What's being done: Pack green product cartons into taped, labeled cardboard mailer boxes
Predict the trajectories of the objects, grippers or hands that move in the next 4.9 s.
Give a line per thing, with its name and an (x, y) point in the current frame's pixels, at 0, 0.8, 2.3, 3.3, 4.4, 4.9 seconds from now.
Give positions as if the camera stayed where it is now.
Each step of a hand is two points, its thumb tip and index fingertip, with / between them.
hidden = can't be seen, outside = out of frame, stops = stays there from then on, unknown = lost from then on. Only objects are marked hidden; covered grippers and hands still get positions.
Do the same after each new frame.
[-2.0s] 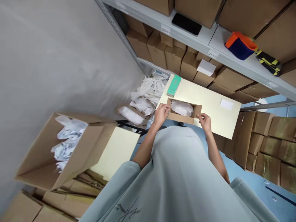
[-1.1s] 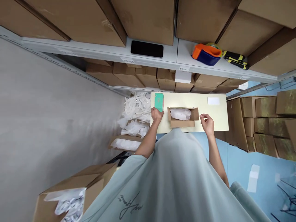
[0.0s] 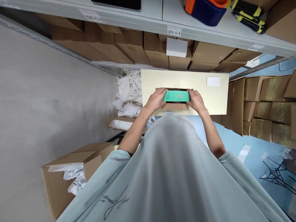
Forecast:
small brown cardboard mailer box: (176, 101) (176, 101) (121, 180) (118, 177) (118, 177) (108, 192)
green product carton: (176, 96) (175, 97) (118, 182) (112, 183) (112, 183) (109, 190)
white packing paper sheet: hidden hidden (52, 189) (57, 177) (108, 186) (95, 206)
left hand: (163, 102)/(169, 91) (159, 97)/(156, 90) (115, 200)/(117, 199) outside/(74, 221) (113, 192)/(114, 187) (96, 208)/(94, 203)
right hand: (189, 101)/(186, 91) (191, 97)/(192, 94) (117, 170)/(123, 165) (52, 176)/(58, 169) (115, 177)/(118, 172) (60, 214)/(65, 203)

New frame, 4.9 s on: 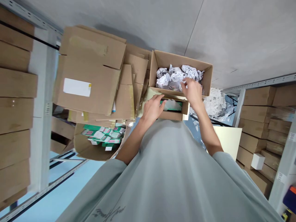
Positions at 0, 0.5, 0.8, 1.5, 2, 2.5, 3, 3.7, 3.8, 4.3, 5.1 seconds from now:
small brown cardboard mailer box: (172, 109) (170, 108) (171, 108) (170, 112) (170, 112) (170, 112) (169, 110) (210, 154) (217, 162) (240, 184) (236, 178)
white packing paper sheet: (178, 77) (181, 72) (188, 83) (181, 102) (172, 104) (171, 104) (170, 105) (201, 143) (207, 148) (225, 166) (222, 164)
left hand: (165, 101)/(165, 96) (158, 106)/(160, 102) (162, 106)/(163, 101) (162, 107)/(165, 106) (168, 104)/(168, 105) (167, 104)/(170, 101) (154, 108)/(153, 106) (194, 133)/(193, 133) (202, 139)/(201, 139) (224, 155)/(223, 154) (213, 160)/(217, 158)
right hand: (179, 82)/(180, 82) (182, 64)/(182, 66) (198, 82)/(195, 80) (196, 109)/(198, 113) (178, 105)/(176, 102) (174, 107)/(174, 101) (188, 111)/(188, 111) (206, 157)/(203, 157) (210, 164)/(207, 163) (223, 179)/(221, 177) (227, 172)/(224, 170)

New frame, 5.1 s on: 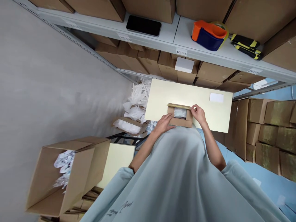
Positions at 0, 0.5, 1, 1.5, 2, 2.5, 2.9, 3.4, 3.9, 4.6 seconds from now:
small brown cardboard mailer box: (180, 115) (180, 111) (183, 111) (181, 112) (177, 107) (177, 107) (180, 106) stops
orange and blue tape dispenser: (209, 35) (209, 35) (209, 35) (209, 35) (209, 35) (209, 35) (209, 35) (203, 34) (180, 99) (171, 116)
left hand: (174, 125)/(174, 118) (169, 109)/(170, 106) (170, 109)/(174, 106) (167, 110)/(173, 107) (163, 108)/(167, 105) (162, 108)/(167, 104) (169, 93)/(173, 90) (187, 73)/(191, 67) (176, 110)/(177, 106) (167, 114)/(169, 109)
right hand: (191, 108)/(190, 109) (189, 113)/(191, 113) (191, 111)/(192, 112) (189, 112)/(190, 112) (186, 106)/(186, 106) (185, 106)/(184, 106) (199, 66)/(200, 63) (202, 48)/(206, 40) (177, 107)/(177, 103) (176, 126)/(181, 116)

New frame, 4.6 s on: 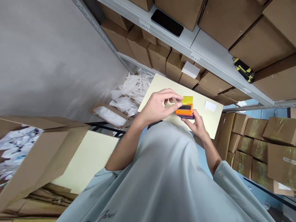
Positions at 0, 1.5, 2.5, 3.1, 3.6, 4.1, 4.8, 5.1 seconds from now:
orange and blue tape dispenser: (185, 108) (194, 116) (190, 107) (206, 112) (202, 114) (198, 113) (215, 51) (216, 54)
left hand: (183, 105)/(184, 102) (157, 102)/(155, 103) (169, 102)/(162, 96) (184, 111)/(177, 97) (181, 114)/(176, 98) (182, 115)/(176, 98) (216, 74)/(221, 61) (192, 91)/(190, 81)
right hand: (180, 120)/(184, 113) (194, 122)/(197, 120) (187, 110)/(194, 110) (206, 115)/(208, 114) (200, 117)/(204, 117) (196, 115)/(196, 113) (221, 59)/(222, 53) (217, 69)/(225, 56)

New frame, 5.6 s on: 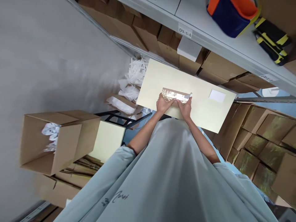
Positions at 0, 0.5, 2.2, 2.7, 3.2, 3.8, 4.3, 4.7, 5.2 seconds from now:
small brown cardboard mailer box: (176, 97) (175, 99) (171, 92) (171, 92) (171, 92) (171, 92) (171, 92) (171, 92) hidden
orange and blue tape dispenser: (233, 15) (233, 15) hidden (185, 108) (187, 120) (190, 120) (200, 109) (198, 104) (197, 107)
left hand: (174, 99)/(165, 95) (165, 97)/(166, 95) (176, 80)/(179, 73) (183, 118)/(182, 116) (179, 120)/(176, 113) (181, 122)/(178, 121) (171, 108)/(172, 107) (171, 101)/(172, 98) unknown
right hand: (180, 99)/(191, 96) (188, 100)/(191, 98) unknown

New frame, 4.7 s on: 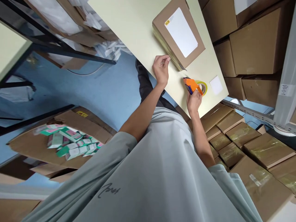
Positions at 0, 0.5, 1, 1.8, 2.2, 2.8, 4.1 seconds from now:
small brown cardboard mailer box: (179, 33) hidden hidden (183, 53) (183, 55) (183, 56) (180, 55)
orange and blue tape dispenser: (195, 86) (192, 89) (172, 90) (200, 90) (186, 82) (174, 91) (179, 89)
right hand: (190, 91)/(190, 91) (187, 91)/(187, 93) (167, 94)/(167, 93) (199, 91)/(194, 96) (186, 88)/(182, 85) (175, 97)/(172, 92) (178, 92)/(177, 86)

